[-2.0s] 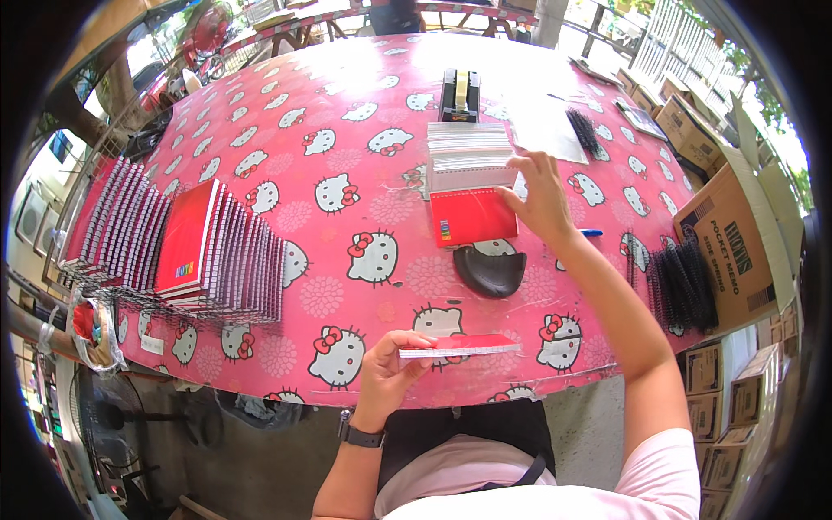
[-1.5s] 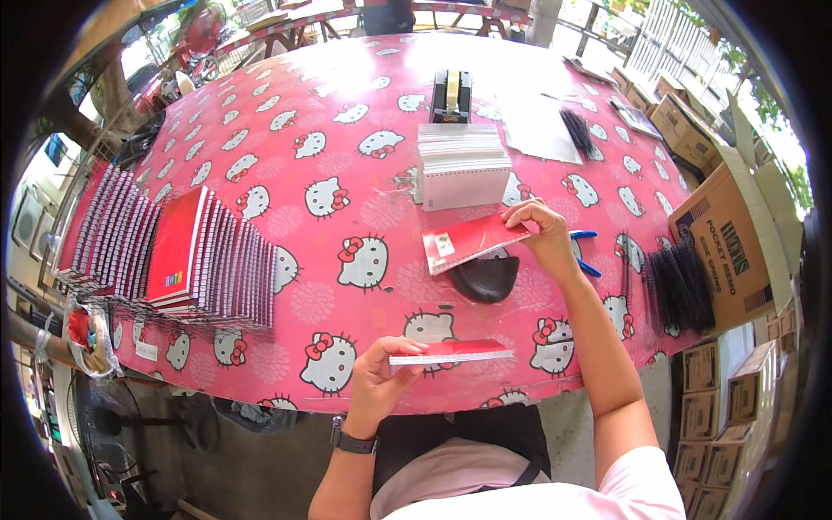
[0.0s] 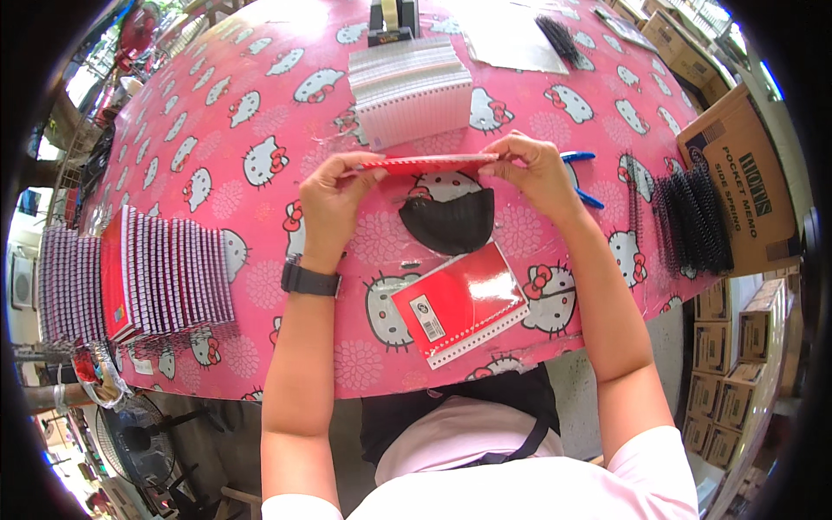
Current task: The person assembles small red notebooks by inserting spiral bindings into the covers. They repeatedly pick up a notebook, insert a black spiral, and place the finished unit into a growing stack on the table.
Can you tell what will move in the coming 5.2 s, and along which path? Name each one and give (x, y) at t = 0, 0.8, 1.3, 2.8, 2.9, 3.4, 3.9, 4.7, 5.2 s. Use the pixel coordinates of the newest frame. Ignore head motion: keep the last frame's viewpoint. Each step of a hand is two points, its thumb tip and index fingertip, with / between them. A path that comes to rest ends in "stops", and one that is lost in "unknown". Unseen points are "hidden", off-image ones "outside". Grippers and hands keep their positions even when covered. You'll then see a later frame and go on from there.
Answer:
red notebook: (460, 304) (460, 304) (460, 304) (460, 304) (460, 304) (460, 304) (460, 304) (460, 304) (467, 321)
red notebook: (426, 164) (410, 120) (420, 119) (444, 146) (441, 147) (449, 163) (447, 146) (414, 135) (414, 135)
loose red cover sheet: hidden (530, 92) (539, 88) (539, 88) (539, 88) (539, 86) (456, 131) hidden hidden
left hand: (379, 170)/(374, 159) (377, 121)/(331, 100) (382, 130)/(353, 111) (430, 160)/(421, 138) (424, 165)/(419, 150) (418, 172)/(424, 157) (416, 152)/(392, 109) (385, 139)/(295, 108) (451, 391)/(438, 314)
right hand: (480, 170)/(482, 155) (568, 109)/(565, 105) (474, 121)/(486, 98) (484, 141)/(485, 123) (501, 140)/(494, 121) (558, 94)/(551, 82) (513, 133)/(495, 119) (468, 131)/(485, 86) (505, 354)/(483, 278)

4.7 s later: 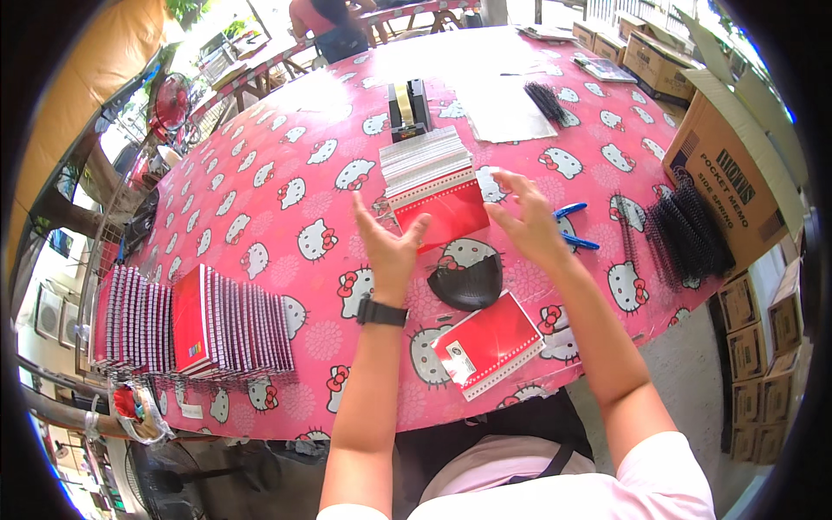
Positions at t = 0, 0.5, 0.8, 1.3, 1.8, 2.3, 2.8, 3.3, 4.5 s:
red notebook: (489, 344) (500, 360) (512, 391) (465, 344) (475, 355) (464, 360) (449, 364) stops
black spiral coil: (627, 240) (627, 240) (627, 240) (627, 240) (627, 240) (620, 231) (574, 283) (535, 333) (532, 347)
left hand: (425, 218)/(352, 194) (489, 424)/(475, 355) (464, 413)/(475, 393) (446, 354)/(416, 333) (464, 374)/(467, 349) (466, 368)/(487, 347) (461, 367)/(478, 345) (465, 365)/(481, 344) (497, 362)/(491, 348)
right hand: (488, 207)/(497, 167) (535, 388)/(510, 323) (541, 392)/(532, 365) (488, 346)/(492, 323) (478, 340)/(478, 342) (627, 215)/(629, 202) (570, 285)/(560, 264) (517, 349)/(511, 335) (496, 289)/(515, 247)

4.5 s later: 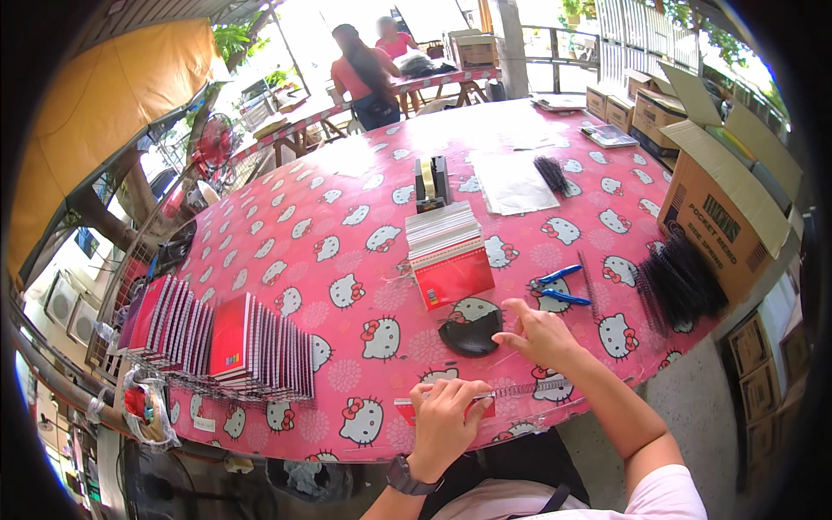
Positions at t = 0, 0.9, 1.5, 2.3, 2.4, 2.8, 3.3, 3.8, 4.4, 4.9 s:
black curved rubber pad: (471, 334) (467, 343) (499, 338) (501, 390) (508, 414) (488, 388) (469, 390) (457, 374) (441, 370) (469, 335)
black spiral coil: (523, 389) (524, 404) (527, 417) (516, 424) (519, 426) (502, 417) (490, 415) (472, 387) (462, 390) (460, 392)
left hand: (490, 400)/(485, 388) (493, 412)/(491, 397) (496, 419)/(491, 409) (466, 424)/(463, 411) (466, 421)/(464, 403) (463, 421)/(455, 380) (421, 414)/(400, 385) (410, 397)/(400, 375) (414, 395)/(407, 374) (436, 398)/(429, 385)
right hand: (492, 340)/(511, 305) (472, 374)/(470, 330) (495, 369)/(501, 326) (512, 415)/(497, 395) (510, 418)/(493, 398) (499, 410)/(485, 394) (481, 405)/(463, 390) (471, 377)/(455, 374) (454, 380)/(447, 356) (435, 403)/(439, 383)

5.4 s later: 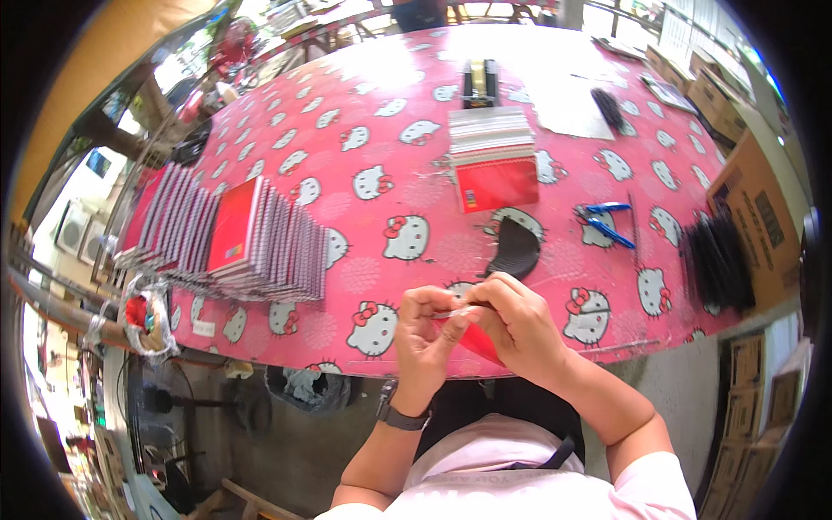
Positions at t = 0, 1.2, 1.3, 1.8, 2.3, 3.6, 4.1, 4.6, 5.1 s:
red notebook: (478, 337) (237, 224) stops
red notebook: (497, 183) (497, 183) (497, 183) (497, 167) (442, 258) (464, 326) (463, 326) (461, 327) (464, 336)
black spiral coil: (633, 230) (633, 230) (633, 230) (633, 230) (633, 230) (540, 316) (536, 316) (540, 323) (540, 342)
left hand: (465, 315)/(449, 292) (271, 180)/(263, 177) (311, 157)/(297, 146) (485, 156)/(483, 138) (417, 260)/(417, 243) (486, 330)/(485, 318) (484, 330)/(490, 319) (498, 334)/(487, 324) (511, 344)/(514, 322)
right hand: (461, 315)/(469, 302) (497, 287)/(503, 239) (497, 289)/(503, 242) (501, 277)/(511, 232) (570, 224)/(574, 210) (546, 324)/(539, 306) (548, 319)/(537, 310) (540, 329)/(536, 318) (545, 331)/(523, 306)

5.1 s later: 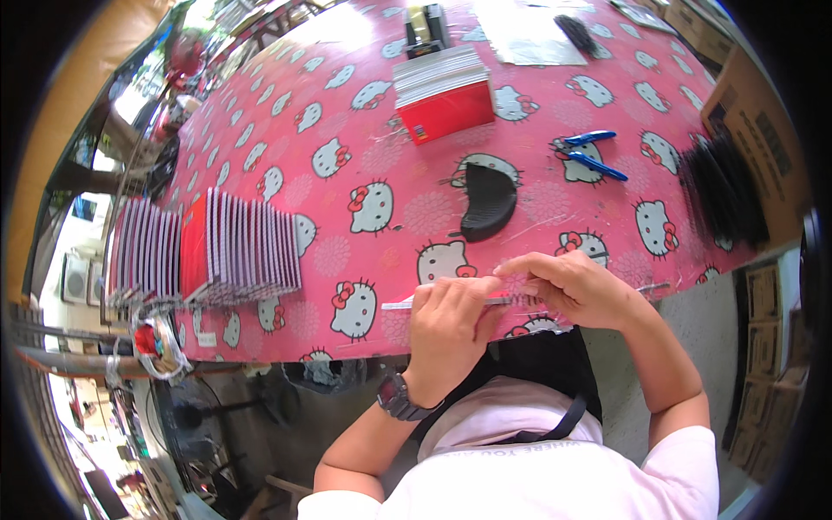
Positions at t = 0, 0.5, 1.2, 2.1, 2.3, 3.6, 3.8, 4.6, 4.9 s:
red notebook: (445, 304) (453, 305) (456, 304) (417, 210) (394, 196) (409, 192) (409, 199) (435, 227) (423, 226)
black spiral coil: (530, 300) (544, 295) hidden (525, 173) (496, 154) (509, 180) (507, 176) (502, 222) (515, 203)
red notebook: (446, 112) (446, 112) (446, 112) (443, 117) (444, 116) (453, 145) (443, 115) stops
left hand: (497, 307)/(495, 283) (485, 310)/(477, 300) (484, 305)/(475, 297) (440, 211)/(416, 198) (419, 195)/(396, 181) (414, 192)/(410, 187) (411, 194)/(409, 188) (426, 227)/(420, 216) (429, 237)/(420, 222)
right hand: (532, 288)/(501, 265) (523, 313)/(516, 287) (516, 308)/(479, 279) (468, 98)/(462, 88) (471, 97)/(463, 86) (483, 159)/(472, 146) (478, 118)/(468, 106) (511, 192)/(495, 163) (519, 250)/(472, 187)

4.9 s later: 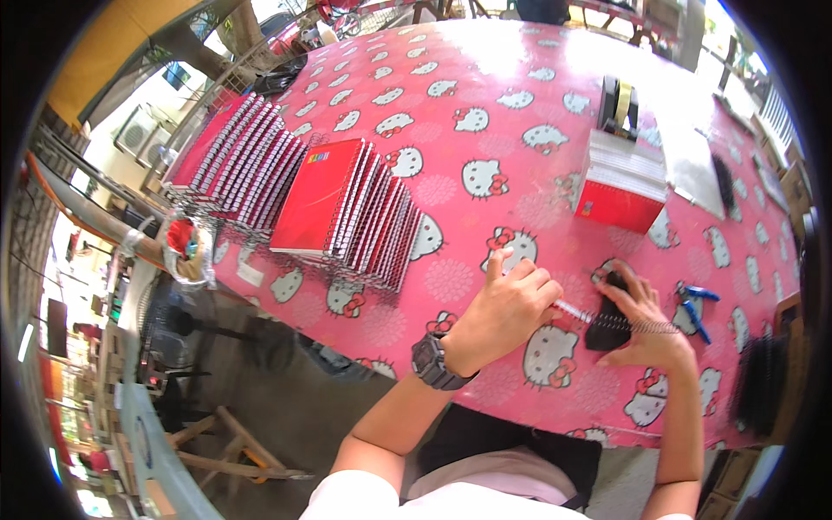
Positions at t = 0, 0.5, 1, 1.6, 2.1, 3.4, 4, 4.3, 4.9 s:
red notebook: (549, 300) (525, 353) (535, 361) (543, 351) (553, 355) (570, 400) (574, 419) (580, 425) (265, 131)
black curved rubber pad: (610, 316) (607, 354) (608, 358) (623, 370) (598, 363) (631, 302) stops
black spiral coil: (632, 325) (611, 395) (599, 398) (590, 390) (596, 397) (582, 368) (453, 266) (362, 200) (228, 112)
left hand: (554, 317)/(556, 300) (548, 375)/(551, 357) (549, 380)/(563, 317) (540, 358)/(536, 335) (541, 353)/(541, 325) (564, 375)/(566, 358) (574, 393)/(573, 383) (585, 394)/(582, 380) (188, 179)/(196, 166)
right hand: (607, 361)/(603, 287) (616, 400)/(588, 350) (609, 406)/(595, 358) (632, 375)/(598, 354) (614, 368)/(592, 351) (584, 379)/(588, 358) (581, 389)/(594, 375) (595, 392)/(602, 380) (656, 362)/(660, 333)

